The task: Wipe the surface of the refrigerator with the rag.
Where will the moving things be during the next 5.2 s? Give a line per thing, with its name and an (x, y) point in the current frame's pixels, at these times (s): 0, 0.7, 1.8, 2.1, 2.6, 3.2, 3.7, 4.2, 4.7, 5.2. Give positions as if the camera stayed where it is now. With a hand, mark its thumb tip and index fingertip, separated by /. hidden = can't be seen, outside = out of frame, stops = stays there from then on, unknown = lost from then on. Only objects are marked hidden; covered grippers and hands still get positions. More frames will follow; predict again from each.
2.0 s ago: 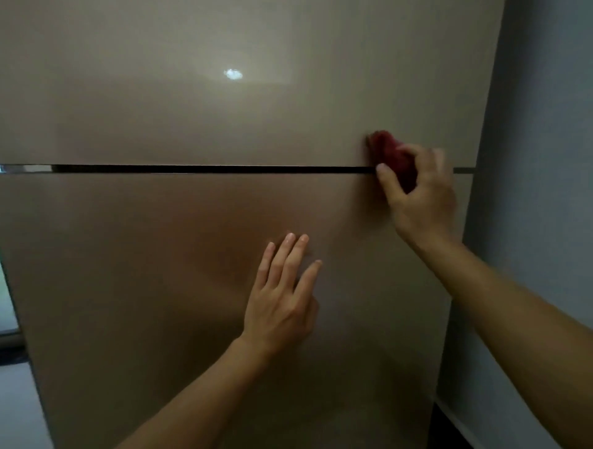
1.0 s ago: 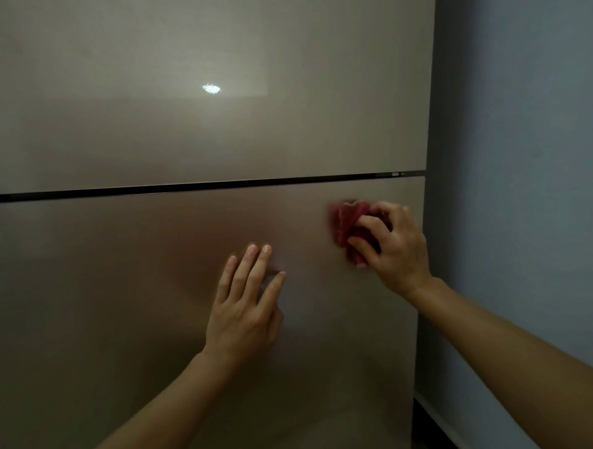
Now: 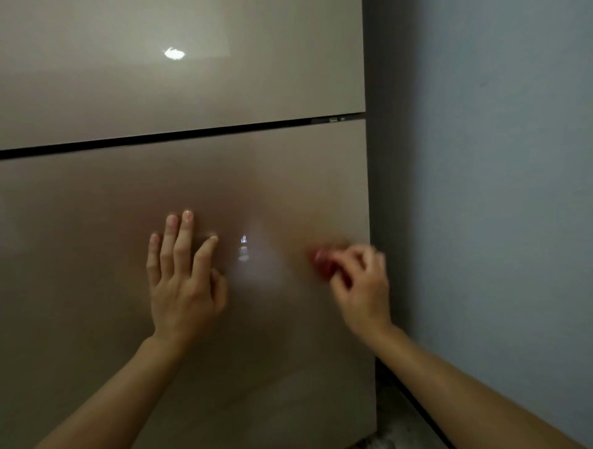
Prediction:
red rag: (328, 263) (287, 331) (160, 387) (133, 229) (43, 234) outside outside outside outside outside
left hand: (209, 264)/(209, 234) (152, 317)/(155, 284) (84, 343)/(72, 310) (33, 360)/(2, 326) outside outside outside outside outside outside
right hand: (334, 276)/(328, 257) (286, 331)/(281, 313) (174, 383)/(150, 377) (137, 239)/(129, 220) (54, 241)/(45, 216) outside outside outside outside outside

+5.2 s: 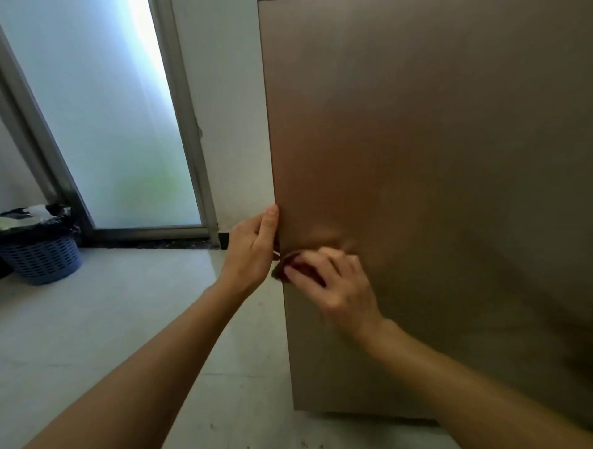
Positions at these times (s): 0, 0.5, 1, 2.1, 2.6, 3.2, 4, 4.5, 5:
red rag: (295, 269) (368, 224) (386, 250) (449, 335) (438, 371) (523, 354) outside outside outside
left hand: (273, 207)/(290, 234) (285, 250)/(294, 247) (293, 273)/(290, 244) (377, 325)/(380, 312) (504, 294)/(501, 289) (519, 292)/(534, 279) (521, 291)/(535, 280) (527, 292)/(539, 283) (529, 297)/(542, 285)
right hand: (303, 279)/(291, 263) (378, 239)/(375, 218) (396, 267)/(399, 245) (450, 340)/(452, 338) (438, 375)/(439, 372) (526, 365)/(532, 356) outside outside outside

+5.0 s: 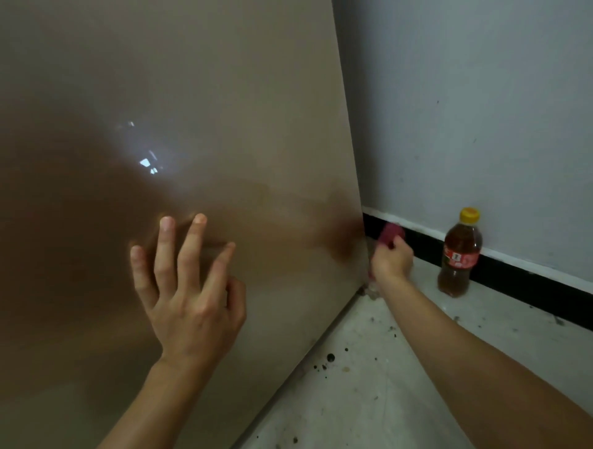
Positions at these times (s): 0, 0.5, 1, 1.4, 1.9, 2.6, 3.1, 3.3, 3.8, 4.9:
red rag: (389, 237) (360, 290) (343, 251) (334, 257) (338, 335) (330, 284) (315, 268) (245, 321) (217, 336) (247, 333)
left hand: (217, 266)/(223, 242) (225, 266)/(230, 239) (227, 269)/(229, 237) (222, 275)/(226, 241) (194, 313)/(200, 282) (164, 343)/(175, 312) (151, 364)/(160, 338) (145, 393)/(157, 370) outside/(140, 416) outside/(121, 438)
right hand: (376, 243)/(374, 241) (362, 285)/(355, 279) (325, 264)/(342, 253) (318, 268)/(323, 259) (344, 335)/(339, 326) (325, 280)/(319, 282) (307, 269)/(325, 248) (233, 342)/(240, 314) (209, 358)/(207, 335) (235, 343)/(244, 333)

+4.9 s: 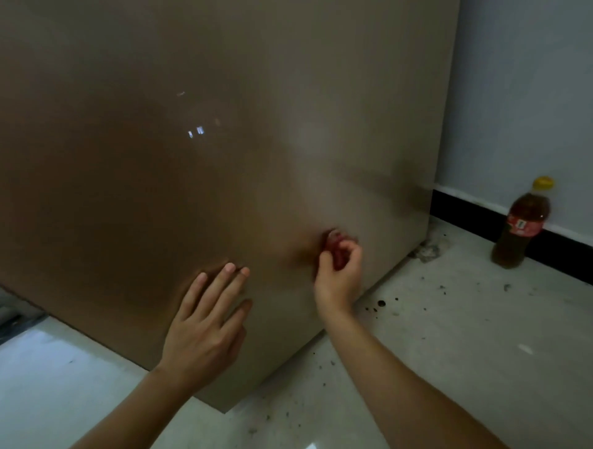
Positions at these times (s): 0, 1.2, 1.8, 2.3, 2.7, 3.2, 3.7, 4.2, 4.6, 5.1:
red rag: (335, 249) (266, 350) (243, 324) (208, 350) (275, 292) (305, 329) (251, 359) (159, 311) (49, 254) (220, 410)
left hand: (241, 316)/(244, 300) (216, 333)/(219, 319) (175, 373)/(179, 353) (154, 381)/(168, 361) (137, 390)/(147, 372) (139, 352)/(118, 348) (115, 343)/(93, 324) (57, 324)/(46, 293) (24, 331)/(33, 294) (118, 382)/(125, 360)
right hand: (324, 255)/(333, 248) (259, 357)/(258, 343) (242, 332)/(234, 318) (209, 358)/(196, 355) (263, 299)/(275, 289) (298, 336)/(313, 329) (247, 356)/(258, 340) (157, 326)/(149, 309) (55, 273)/(43, 243) (219, 421)/(215, 412)

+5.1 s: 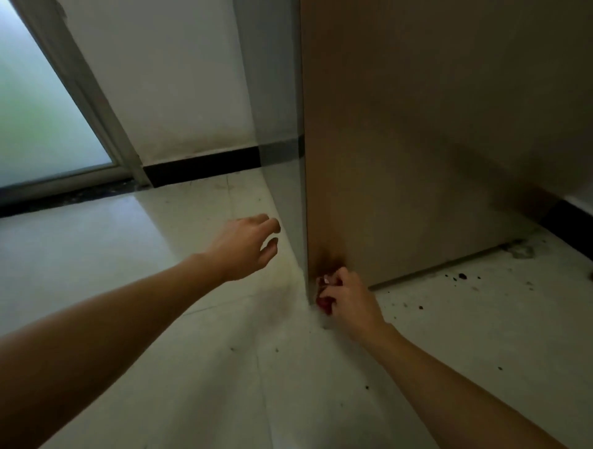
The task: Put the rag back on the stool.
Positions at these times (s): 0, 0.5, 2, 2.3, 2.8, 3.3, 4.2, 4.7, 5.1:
red rag: (325, 295) (379, 335) hidden hidden hidden hidden hidden hidden hidden
left hand: (281, 234)/(281, 222) (345, 347)/(346, 334) unknown
right hand: (324, 303)/(320, 296) (374, 330)/(385, 332) unknown

